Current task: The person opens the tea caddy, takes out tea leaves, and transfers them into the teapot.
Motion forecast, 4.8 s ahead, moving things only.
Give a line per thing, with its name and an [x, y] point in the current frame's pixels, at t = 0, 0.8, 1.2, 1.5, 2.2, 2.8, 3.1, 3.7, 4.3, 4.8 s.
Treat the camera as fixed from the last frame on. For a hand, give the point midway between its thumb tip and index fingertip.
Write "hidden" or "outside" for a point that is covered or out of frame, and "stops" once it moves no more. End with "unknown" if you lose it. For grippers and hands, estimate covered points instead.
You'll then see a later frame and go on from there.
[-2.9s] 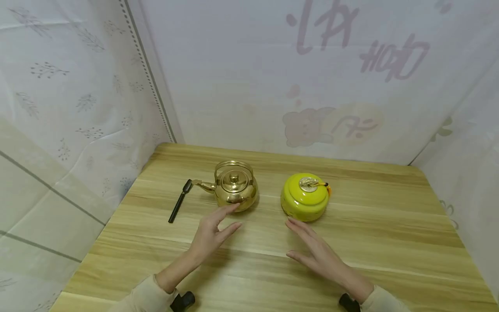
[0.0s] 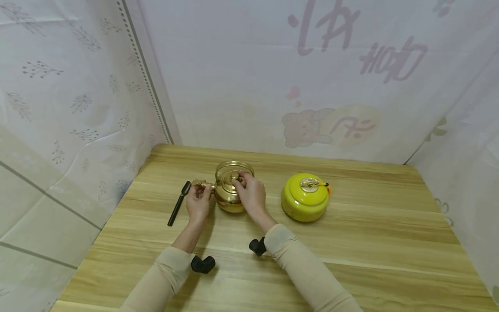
gold teapot lid: [232, 181] [234, 180] [243, 195] [249, 208] [249, 233] stops
left hand: [201, 186] [200, 186] [200, 186] [201, 185] [201, 185] [201, 185] [201, 186] [199, 186] [194, 199] [239, 203]
right hand: [228, 176] [230, 178] [239, 193] [245, 208] [243, 234] [243, 236] [243, 236] [251, 234] [278, 224] [306, 209]

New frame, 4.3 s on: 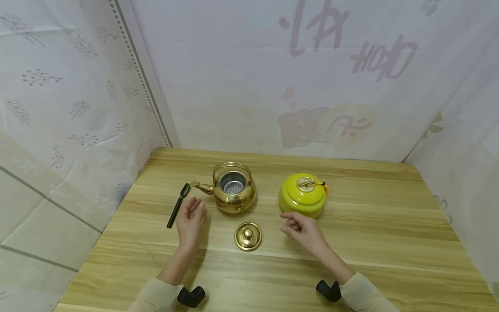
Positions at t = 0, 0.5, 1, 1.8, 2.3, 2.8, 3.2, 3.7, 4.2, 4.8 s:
left hand: [192, 201] [236, 203] [274, 196] [281, 194] [284, 194] stops
right hand: [275, 224] [303, 209] [312, 187] [309, 184] [308, 185] stops

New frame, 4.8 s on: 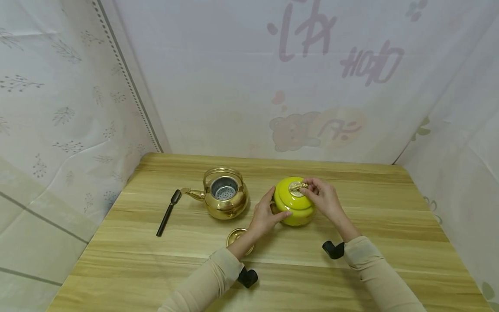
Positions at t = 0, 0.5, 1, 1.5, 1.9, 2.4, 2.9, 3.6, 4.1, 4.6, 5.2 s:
yellow tea caddy lid with tassel: [295, 192] [295, 192] [295, 193] [295, 192] [295, 192] [295, 192] [295, 188] [307, 186] [334, 195] [339, 213] [340, 224]
right hand: [296, 188] [297, 188] [297, 188] [297, 189] [296, 188] [296, 188] [298, 184] [310, 183] [337, 192] [342, 211] [342, 222]

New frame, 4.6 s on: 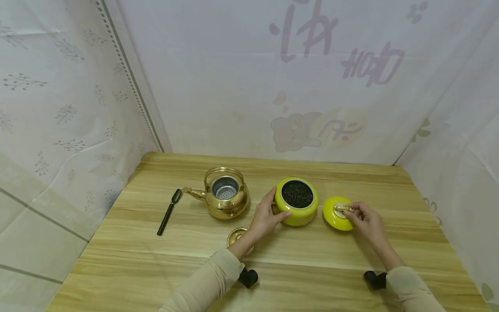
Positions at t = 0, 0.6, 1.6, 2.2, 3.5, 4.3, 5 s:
yellow tea caddy lid with tassel: [340, 213] [340, 224] [341, 227] stops
left hand: [277, 200] [277, 199] [277, 199] [277, 200] [216, 218] [157, 218] [156, 221]
right hand: [342, 212] [343, 222] [344, 226] [345, 219] [307, 201] stops

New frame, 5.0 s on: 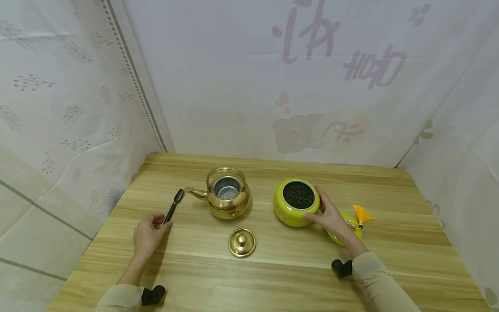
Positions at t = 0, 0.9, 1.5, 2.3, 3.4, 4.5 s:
dark wooden tea scoop: [172, 211] [163, 209] [198, 199] [267, 202] [278, 197] [285, 195]
left hand: [159, 220] [152, 221] [185, 212] [255, 208] [267, 197] [275, 194]

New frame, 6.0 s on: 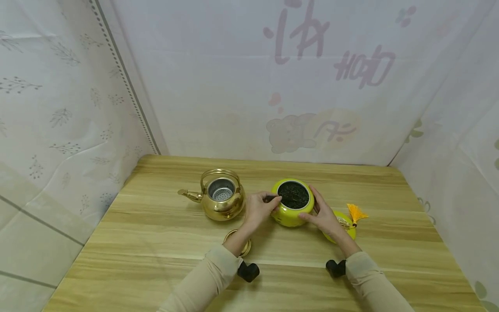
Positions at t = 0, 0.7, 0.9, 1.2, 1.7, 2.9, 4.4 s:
dark wooden tea scoop: [281, 198] [282, 199] [282, 199] [282, 199] [279, 199] [270, 197] [217, 201]
left hand: [274, 198] [276, 199] [276, 199] [276, 200] [272, 200] [259, 197] [203, 205]

